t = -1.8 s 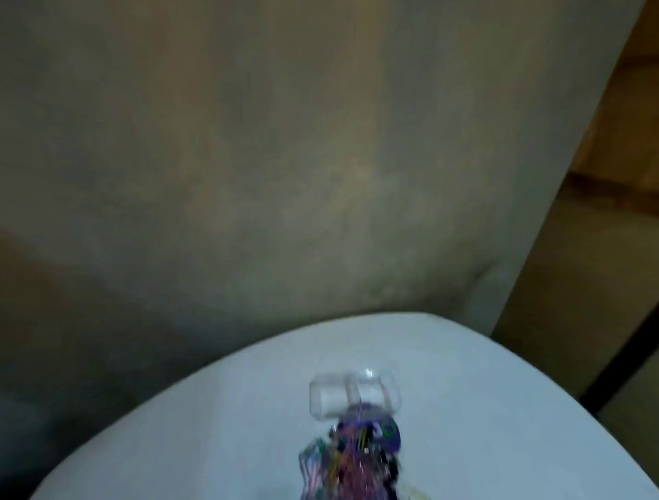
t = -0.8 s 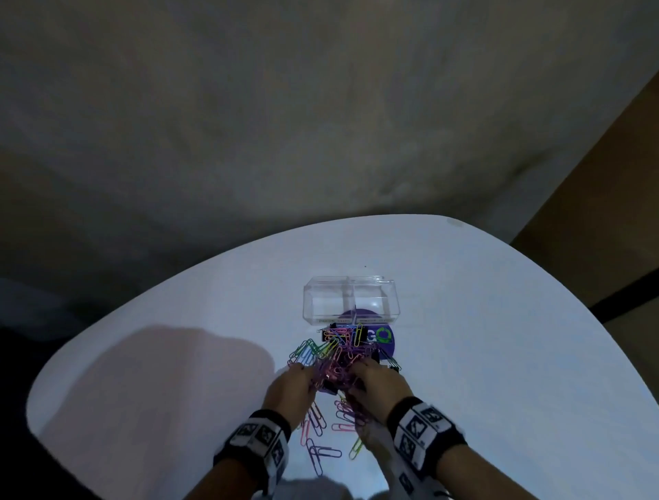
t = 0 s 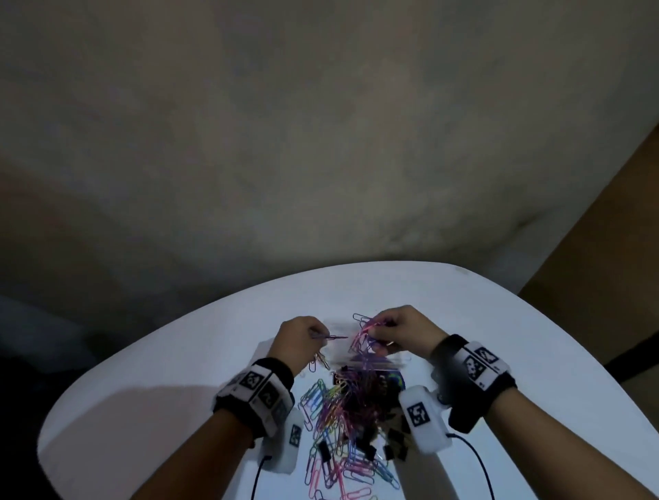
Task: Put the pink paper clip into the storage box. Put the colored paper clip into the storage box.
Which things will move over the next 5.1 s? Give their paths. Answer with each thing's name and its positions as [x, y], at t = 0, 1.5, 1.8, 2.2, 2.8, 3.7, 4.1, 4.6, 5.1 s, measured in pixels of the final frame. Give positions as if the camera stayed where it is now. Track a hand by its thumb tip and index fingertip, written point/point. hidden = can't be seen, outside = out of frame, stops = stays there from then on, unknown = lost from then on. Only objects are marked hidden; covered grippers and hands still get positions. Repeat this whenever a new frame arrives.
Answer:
bunch of pink and purple paper clips: [364, 335] [342, 346] [342, 346] [342, 346] [342, 346] [342, 346] [342, 346] hidden hidden
bunch of mostly pink paper clips: hidden hidden hidden hidden [349, 412] [352, 384] [359, 382] [354, 343] [345, 346]
black binder clip: hidden hidden hidden hidden hidden [321, 382] [326, 375] [328, 342] [310, 360]
left hand: [323, 339]/[327, 338] [303, 384]/[301, 387] [312, 437]/[320, 430] [321, 427]/[329, 422] [340, 451]/[339, 389] [333, 385]/[331, 383] [341, 383]/[346, 370] [335, 343]/[342, 343] [327, 327]/[334, 323]
right hand: [372, 333]/[365, 335] [349, 330]/[345, 308] [355, 316]/[345, 317] [351, 315]/[347, 309] [378, 414]/[375, 383] [377, 384]/[369, 388] [382, 384]/[380, 385] [377, 341]/[368, 342] [381, 336]/[372, 337]

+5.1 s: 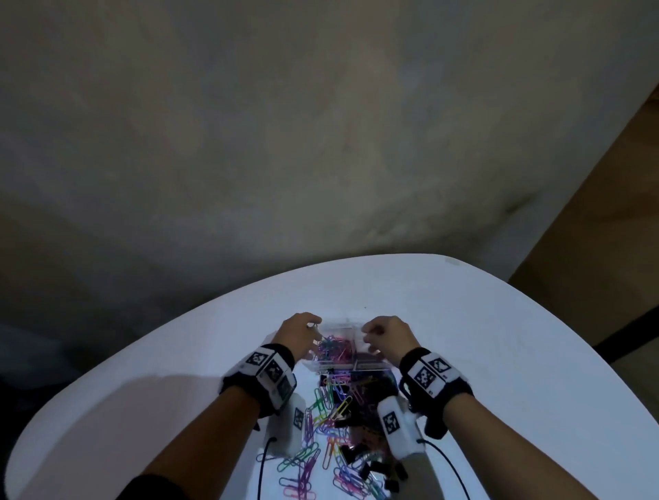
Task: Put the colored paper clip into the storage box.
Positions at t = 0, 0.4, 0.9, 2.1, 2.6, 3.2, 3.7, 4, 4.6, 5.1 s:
black binder clip: [296, 366] [284, 380] [294, 389] stops
bunch of purple paper clips: hidden hidden hidden [310, 402] [313, 388] [303, 341] [332, 329] [332, 347] hidden hidden
few colored paper clips: hidden hidden hidden [375, 397] [370, 401] [338, 322] hidden hidden hidden hidden
left hand: [312, 331]/[320, 325] [286, 388]/[287, 368] [318, 492]/[296, 417] [303, 407]/[321, 408] [305, 388]/[318, 380] [296, 335]/[304, 327] [324, 331]/[331, 325] [300, 345]/[300, 347] [297, 419]/[305, 409] [326, 456]/[326, 396]
right hand: [370, 337]/[360, 339] [407, 417]/[402, 403] [376, 492]/[391, 450] [370, 402]/[372, 408] [380, 408]/[370, 412] [335, 330]/[326, 332] [398, 363]/[394, 370] [420, 400]/[417, 381] [384, 388]/[390, 392] [352, 393]/[342, 371]

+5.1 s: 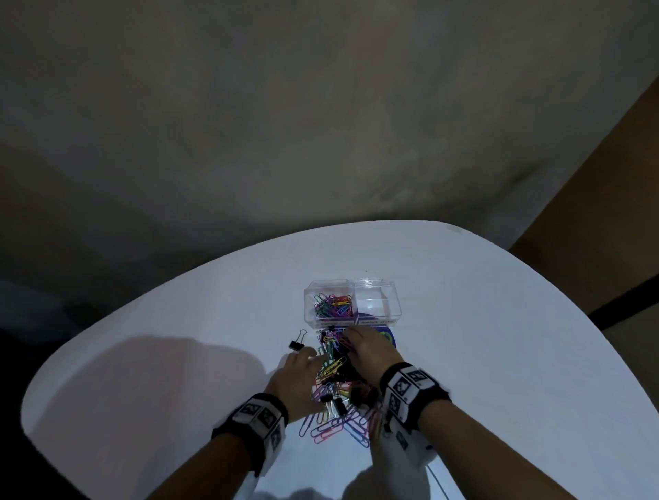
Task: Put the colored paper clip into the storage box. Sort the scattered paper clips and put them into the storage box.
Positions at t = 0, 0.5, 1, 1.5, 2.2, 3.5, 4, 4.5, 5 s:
tangle of multicolored paper clips: hidden hidden [312, 365] [310, 304] [334, 279] [330, 292] [334, 303] stops
few pink paper clips: hidden hidden [349, 348] [348, 276] [366, 297] hidden hidden hidden hidden
left hand: [327, 404]/[327, 351] [330, 402]/[312, 362] [310, 371]/[316, 363] [307, 309]/[314, 302] [331, 285]/[332, 283] [327, 296]/[331, 302] [321, 282]/[325, 278] [313, 387]/[305, 379] [326, 442]/[316, 402]
right hand: [352, 349]/[342, 328] [347, 362]/[343, 326] [354, 357]/[353, 352] [349, 285]/[350, 285] [377, 298]/[366, 294] [345, 290]/[340, 292] [388, 345]/[387, 334] [389, 383]/[391, 358] [368, 426]/[364, 389]

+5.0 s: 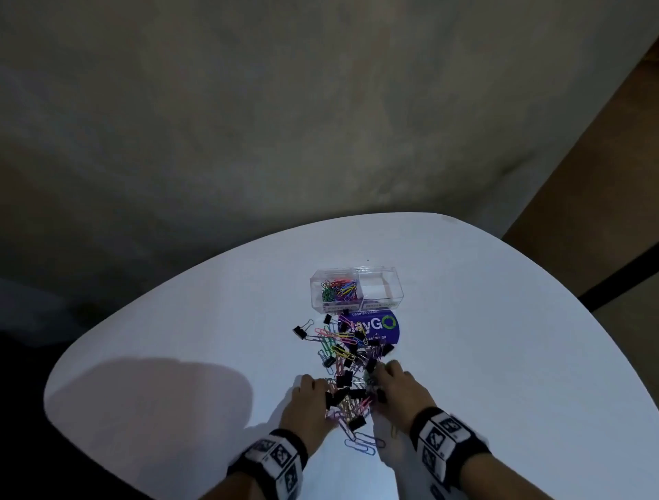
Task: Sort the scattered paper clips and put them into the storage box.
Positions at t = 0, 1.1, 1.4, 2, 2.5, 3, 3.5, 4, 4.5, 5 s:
purple paper clip: hidden [369, 440] [369, 440] [369, 440] [375, 427] [380, 414] [377, 400] [395, 404] hidden hidden
left hand: [339, 416]/[328, 381] [304, 354]/[321, 329] [301, 333]/[314, 334] [319, 395]/[319, 378] [318, 387]/[327, 385] [343, 433]/[343, 386] [329, 391]/[326, 379] [327, 360]/[325, 370] [307, 369]/[301, 385] [311, 350]/[321, 365]
right hand: [377, 400]/[372, 367] [394, 379]/[397, 383] [395, 367]/[387, 355] [404, 358]/[399, 358] [366, 421]/[371, 413] [393, 403]/[390, 401] [370, 411]/[374, 386] [389, 383]/[398, 376] [390, 404]/[395, 406] [377, 419]/[380, 418]

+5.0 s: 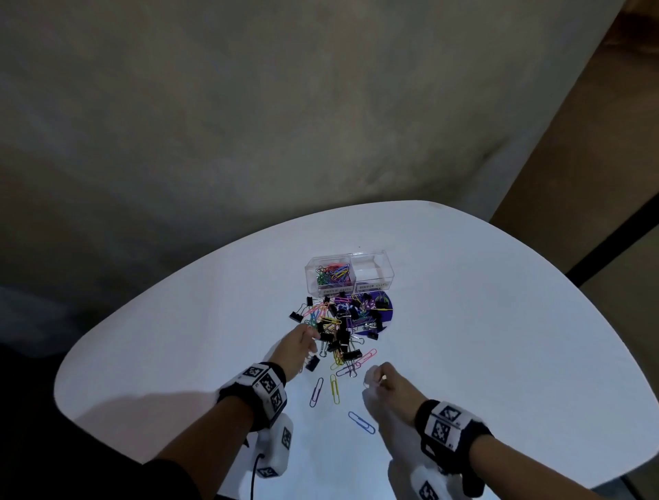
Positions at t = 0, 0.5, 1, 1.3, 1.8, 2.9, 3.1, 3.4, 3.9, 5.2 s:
left hand: [309, 329]/[319, 340] [323, 395]/[308, 377] [307, 369]/[328, 361] [322, 387]/[329, 378] [336, 364]/[330, 374] [317, 326]/[308, 324] [314, 325]/[307, 327] [296, 311]/[305, 311] [293, 281]/[289, 306] [317, 314]/[314, 308]
right hand: [375, 388]/[377, 385] [374, 372]/[376, 377] [366, 355]/[360, 351] [372, 340]/[377, 345] [359, 324]/[357, 310] [387, 313]/[384, 308] [384, 311]/[386, 312] [388, 301]/[395, 303] [329, 248]/[324, 253] [348, 315]/[342, 309]

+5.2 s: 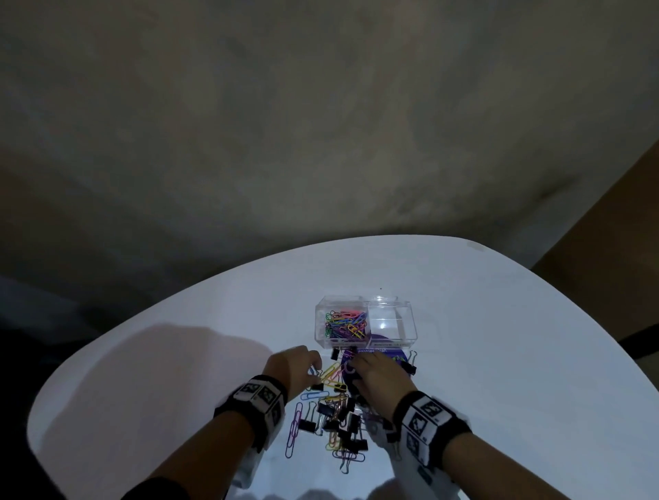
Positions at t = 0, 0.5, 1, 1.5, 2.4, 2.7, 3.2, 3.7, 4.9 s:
yellow paper clip: hidden hidden [368, 382] [356, 316] [354, 329] hidden hidden hidden hidden
left hand: [321, 373]/[318, 362] [292, 367]/[293, 374] [297, 425]/[287, 416] [309, 317]/[299, 322] [326, 307]/[344, 312] [291, 396]/[298, 370] [318, 432]/[326, 405] [312, 394]/[324, 390] [312, 409]/[322, 415]
right hand: [356, 381]/[351, 368] [350, 388]/[350, 376] [381, 379]/[378, 376] [374, 315]/[368, 314] [438, 435]/[433, 410] [425, 393]/[422, 392] [405, 383]/[405, 375] [429, 372]/[429, 382] [421, 405]/[414, 388]

